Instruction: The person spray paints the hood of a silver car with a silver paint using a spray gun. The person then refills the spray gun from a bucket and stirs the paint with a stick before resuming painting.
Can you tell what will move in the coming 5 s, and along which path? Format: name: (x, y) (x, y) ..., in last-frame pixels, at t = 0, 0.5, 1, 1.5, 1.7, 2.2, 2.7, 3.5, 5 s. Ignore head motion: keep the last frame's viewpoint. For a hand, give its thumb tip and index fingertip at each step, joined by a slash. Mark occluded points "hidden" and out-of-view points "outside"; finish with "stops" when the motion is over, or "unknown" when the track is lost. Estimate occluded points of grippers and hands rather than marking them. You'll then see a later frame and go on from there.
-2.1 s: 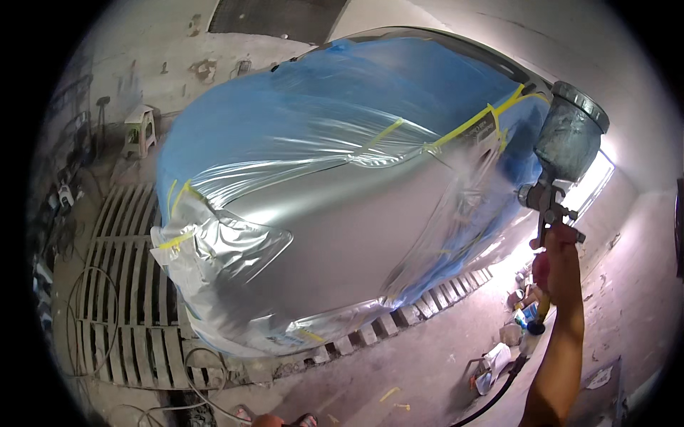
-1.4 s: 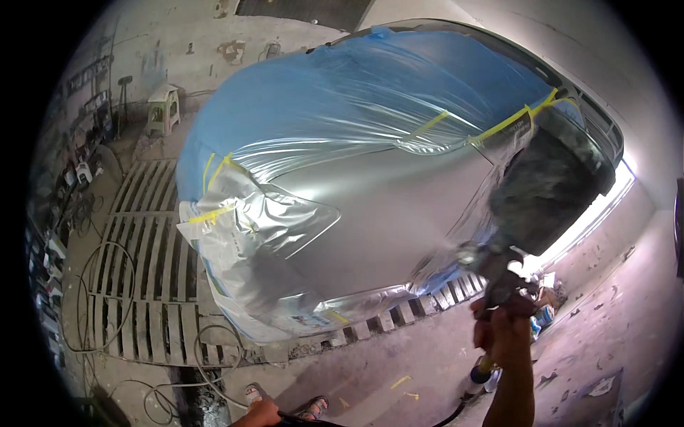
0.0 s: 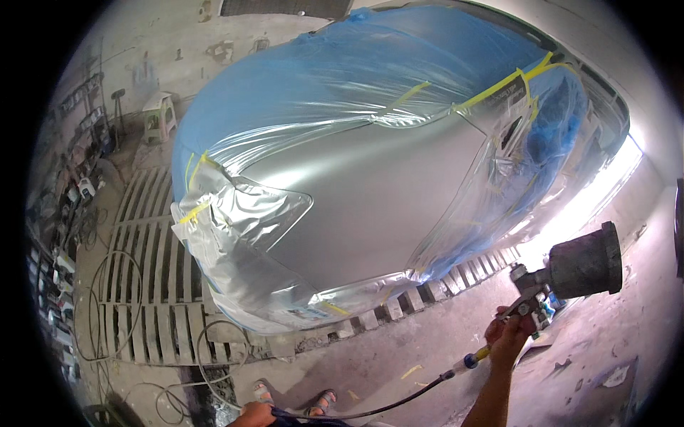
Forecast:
paint spray gun with cup: (556, 275) (476, 333) (522, 293) (464, 348) (406, 376) (508, 313) (379, 380) (402, 385) (470, 330)
long black air hose: (347, 416) (327, 418) (341, 416) (323, 418) (313, 425) (329, 417) outside outside (333, 424)
left hand: (273, 419)/(264, 418) (265, 418)/(259, 414) (269, 418)/(259, 417) (267, 420)/(259, 418) (260, 424)/(251, 421) (278, 423)/(270, 423) outside/(254, 426) outside/(258, 425) outside
right hand: (515, 312)/(503, 312) (429, 355)/(417, 350) (484, 327)/(471, 324) (417, 359)/(409, 355) (386, 368)/(380, 369) (473, 332)/(465, 329) (363, 378)/(359, 375) (366, 377)/(365, 371) (433, 345)/(430, 345)

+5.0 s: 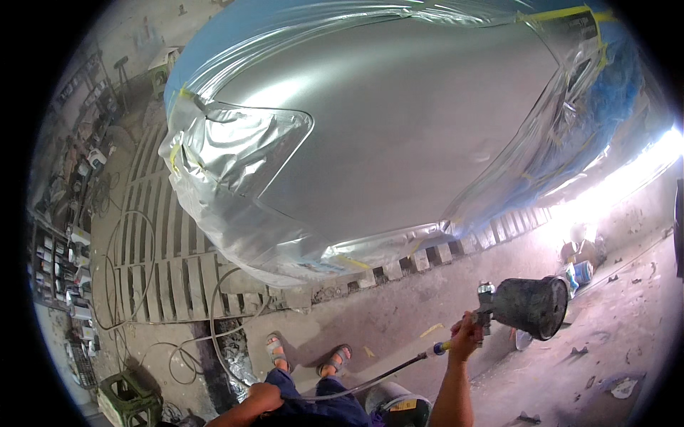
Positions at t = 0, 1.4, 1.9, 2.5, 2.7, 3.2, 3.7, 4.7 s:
paint spray gun with cup: (508, 306) (417, 328) (502, 295) (536, 304) (535, 332) (522, 393) (516, 401) (499, 399)
long black air hose: (342, 394) (330, 401) (341, 397) (353, 393) (348, 394) (310, 383) (304, 380) (290, 371)
left hand: (281, 402)/(272, 398) (282, 401)/(273, 398) (282, 402)/(273, 398) (291, 400)/(281, 396) (279, 387)/(269, 382) (244, 358)/(239, 354) (239, 347)/(233, 343) (233, 340)/(225, 337)
right hand: (463, 319)/(460, 318) (393, 350)/(391, 343) (470, 312)/(468, 309) (504, 313)/(499, 313) (506, 338)/(499, 336) (477, 386)/(475, 378) (470, 392)/(469, 385) (446, 386)/(450, 382)

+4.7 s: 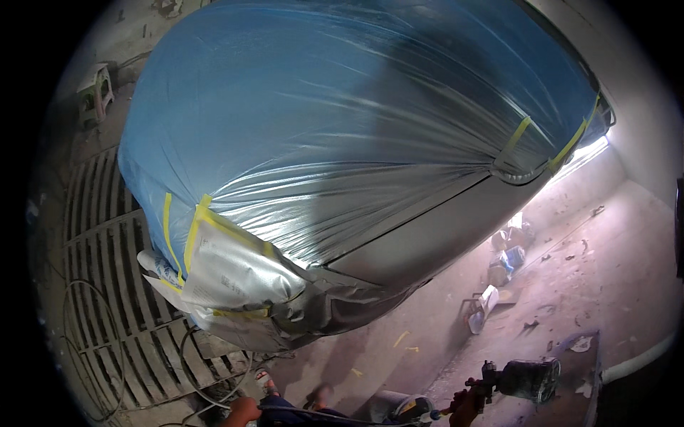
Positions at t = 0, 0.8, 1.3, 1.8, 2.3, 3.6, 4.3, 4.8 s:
paint spray gun with cup: (508, 381) (492, 371) (501, 336) (512, 297) (493, 259) (493, 266) (497, 288) (472, 306)
long black air hose: (326, 417) (326, 402) (353, 384) (377, 355) (396, 347) (420, 348) (421, 361) (427, 367)
left hand: (263, 412)/(251, 411) (266, 417)/(254, 414) (322, 417)/(312, 420) (356, 398)/(348, 402) (398, 390)/(389, 397) (423, 389)/(414, 395) (414, 402)/(405, 406) (427, 404)/(419, 408)
right hand: (474, 386)/(473, 383) (467, 374)/(465, 370) (481, 338)/(478, 332) (496, 300)/(492, 298) (483, 269)/(479, 266) (486, 277)/(480, 274) (485, 296)/(480, 294) (465, 317)/(460, 314)

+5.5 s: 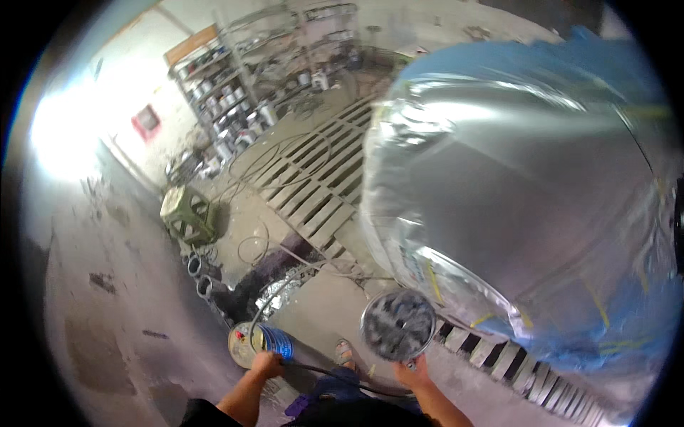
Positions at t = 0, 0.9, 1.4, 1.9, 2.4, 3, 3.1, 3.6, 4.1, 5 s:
paint spray gun with cup: (401, 329) (339, 175) (343, 141) (504, 133) (616, 144) hidden hidden hidden hidden outside
long black air hose: (331, 375) (273, 297) (300, 287) (322, 317) (308, 270) (307, 267) (307, 265) (304, 261) (302, 253) (299, 254)
left hand: (283, 369)/(280, 364) (235, 295)/(229, 294) (256, 267)/(249, 266) (294, 263)/(293, 258) (303, 252)/(304, 251) (304, 248)/(307, 246) (304, 246)/(307, 244) (303, 239)/(307, 237) stops
right hand: (392, 356)/(398, 341) (326, 211)/(336, 211) (314, 185)/(319, 190) (336, 203)/(406, 253) (332, 286)/(402, 298) (232, 53)/(328, 159) (256, 57)/(322, 147) unknown

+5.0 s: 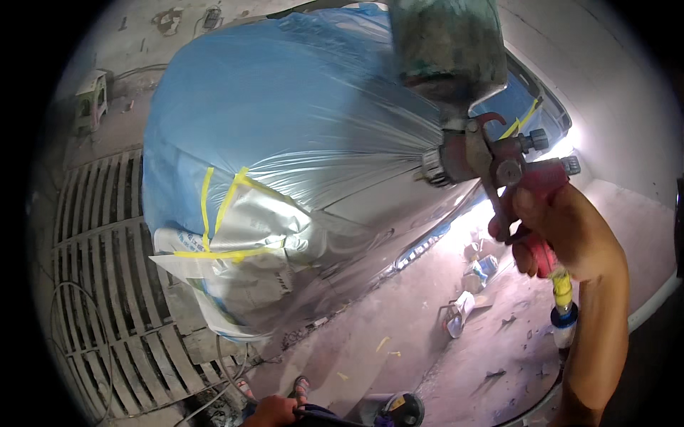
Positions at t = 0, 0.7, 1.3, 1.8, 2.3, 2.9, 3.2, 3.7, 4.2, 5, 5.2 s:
paint spray gun with cup: (460, 117) (557, 121) (566, 175) (566, 201) (533, 245) (506, 295) (502, 273) (492, 310) (504, 273) (487, 290) (471, 302)
long black air hose: (331, 417) (323, 414) (321, 404) (395, 389) (421, 384) (365, 394) (356, 395) (357, 397) (357, 386) (347, 387) (346, 396)
left hand: (308, 414)/(291, 411) (305, 415)/(288, 411) (302, 406)/(289, 404) (327, 407)/(313, 404) (300, 409)/(287, 405) (308, 407)/(293, 411) (298, 414)/(282, 418) (304, 415)/(290, 418) (297, 419)/(285, 421) (289, 424)/(277, 425) (290, 426)/(280, 426)
right hand: (515, 193)/(505, 204) (567, 170)/(568, 194) (567, 223)/(552, 240) (555, 238)/(547, 248) (513, 283)/(502, 285) (482, 313)/(470, 315) (481, 296)/(470, 300) (463, 321)/(460, 320) (476, 292)/(474, 295) (458, 304)/(453, 305) (442, 317)/(440, 318)

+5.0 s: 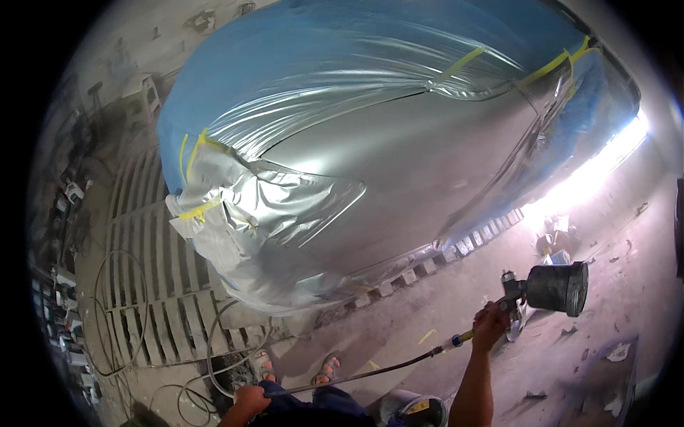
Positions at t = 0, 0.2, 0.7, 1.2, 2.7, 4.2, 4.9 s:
paint spray gun with cup: (534, 290) (511, 303) (489, 308) (419, 364) (424, 339) hidden hidden
long black air hose: (347, 379) (344, 388) (333, 391) (326, 400) (328, 401) (291, 388) (290, 384)
left hand: (270, 401)/(260, 399) (270, 404)/(262, 401) (263, 405)/(255, 402) (266, 405)/(257, 403) (268, 407)/(260, 404) (245, 383)/(239, 380) (238, 383)/(234, 380)
right hand: (494, 304)/(488, 304) (469, 318)/(468, 320) (452, 325)/(448, 326) (412, 360)/(410, 360) (405, 363)/(405, 360) unknown

